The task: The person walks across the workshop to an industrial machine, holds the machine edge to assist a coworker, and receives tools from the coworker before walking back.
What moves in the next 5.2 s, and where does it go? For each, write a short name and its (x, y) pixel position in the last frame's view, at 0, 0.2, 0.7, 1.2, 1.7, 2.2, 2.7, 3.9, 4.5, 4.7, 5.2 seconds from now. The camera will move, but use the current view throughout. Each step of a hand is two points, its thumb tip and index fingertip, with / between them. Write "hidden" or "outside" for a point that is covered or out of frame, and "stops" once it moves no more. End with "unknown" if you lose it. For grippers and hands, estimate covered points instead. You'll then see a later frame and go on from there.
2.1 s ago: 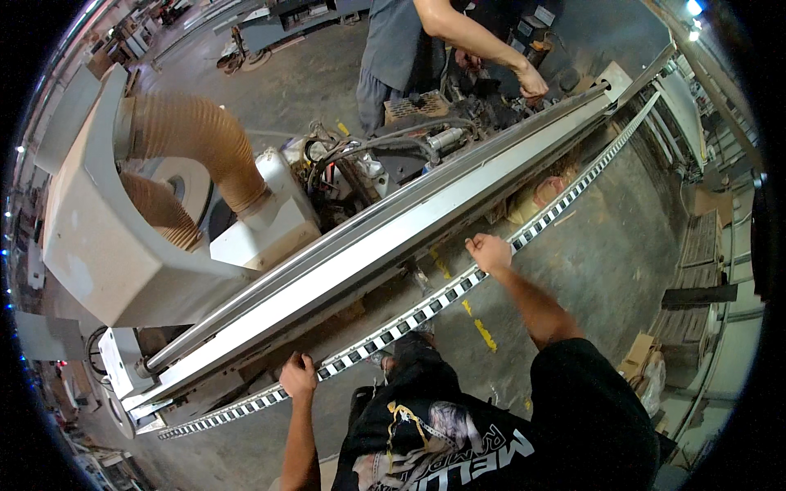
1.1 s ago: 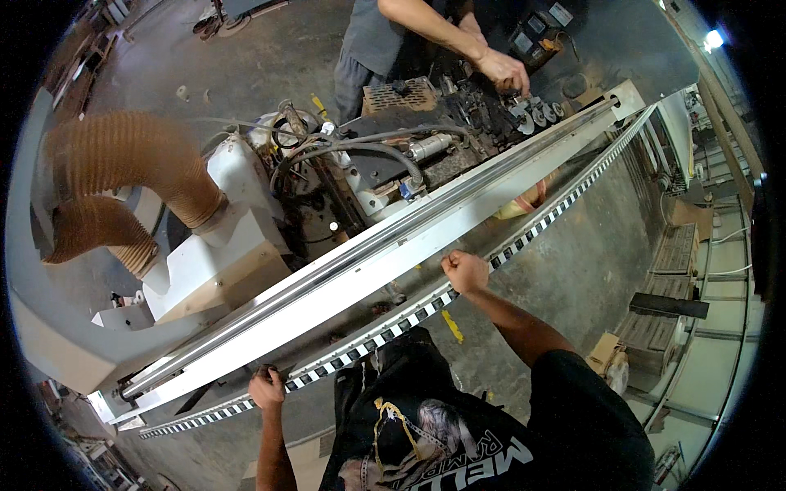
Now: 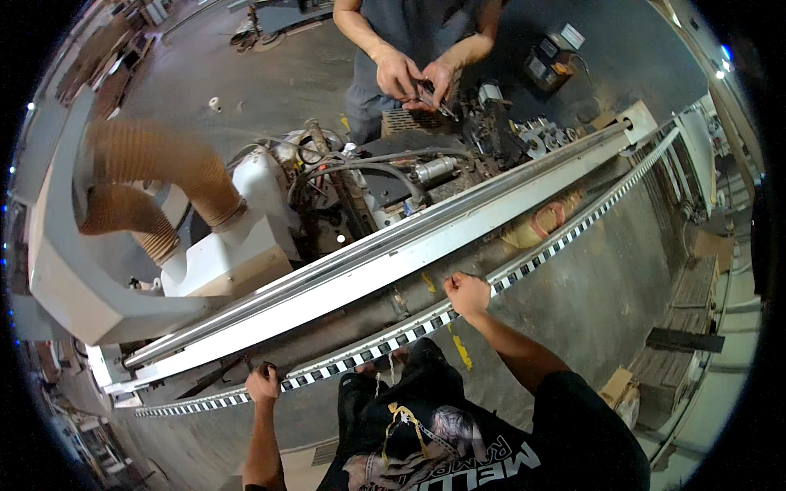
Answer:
bunch of metal wrenches and hand tools: (435, 103) (435, 103) (435, 103) (435, 103) (374, 225) (399, 252) (515, 361) (652, 363) (683, 336) (697, 300) (710, 300)
left hand: (271, 368)/(269, 371) (271, 368)/(269, 369) (269, 362)/(267, 365) (268, 359)/(266, 358) (265, 358)/(262, 359) (265, 359)/(261, 358) (305, 360)/(300, 353) (648, 355)/(644, 355) (682, 330)/(679, 329) (693, 299)/(690, 299) (706, 300)/(703, 300)
right hand: (448, 279)/(455, 286) (447, 279)/(455, 285) (437, 288)/(431, 294) (475, 215)/(399, 197) (466, 201)/(422, 166) (447, 219)/(416, 205) (548, 330)/(523, 356) (649, 371)/(653, 362) (682, 341)/(685, 333) (700, 307)/(698, 299) (708, 305)/(706, 302)

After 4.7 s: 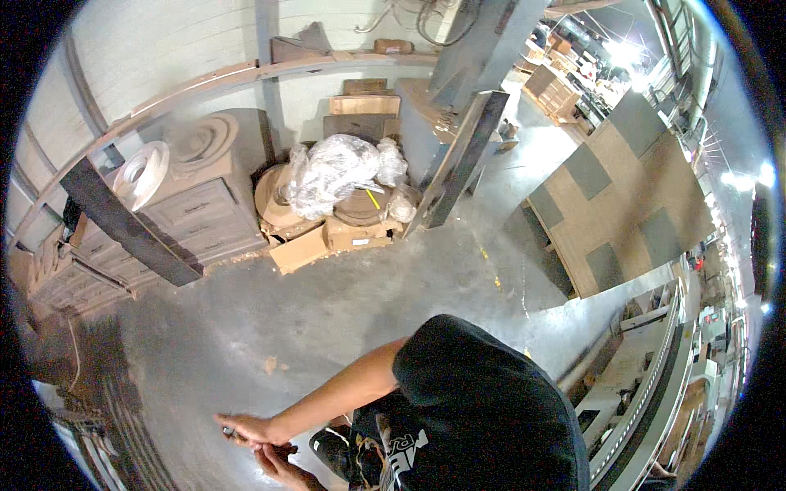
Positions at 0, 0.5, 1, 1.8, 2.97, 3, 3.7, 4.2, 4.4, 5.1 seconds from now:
bunch of metal wrenches and hand tools: (236, 436) (150, 369) (76, 311) (32, 276) hidden hidden hidden hidden hidden hidden
left hand: (263, 445)/(259, 438) (146, 383)/(156, 384) (111, 396)/(118, 399) (55, 343)/(59, 347) unknown
right hand: (215, 412)/(230, 434) (128, 352)/(134, 363) (63, 311)/(64, 314) (28, 275)/(29, 283) unknown

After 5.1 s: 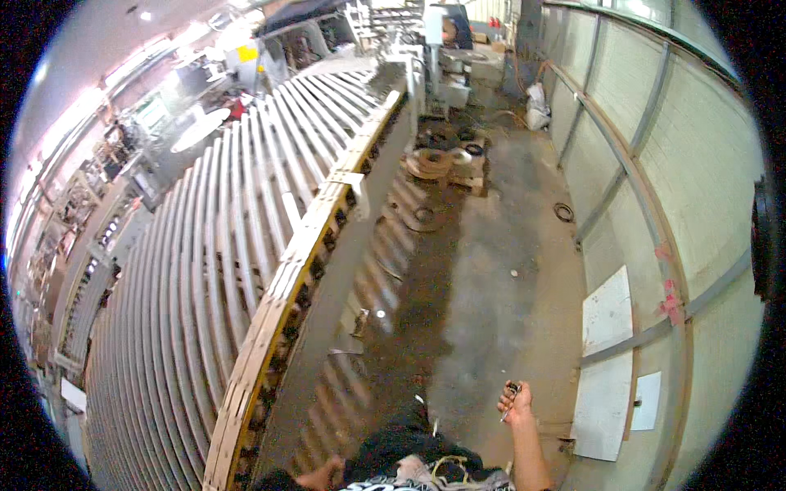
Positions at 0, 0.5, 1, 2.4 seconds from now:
bunch of metal wrenches and hand tools: (510, 398) (563, 326) (552, 178) (523, 91)
left hand: (353, 430)/(347, 439) (435, 219)/(432, 222) (437, 262)/(433, 270) (483, 154)/(483, 159)
right hand: (519, 376)/(509, 382) (577, 318)/(571, 317) (560, 170)/(555, 170) (521, 86)/(522, 89)

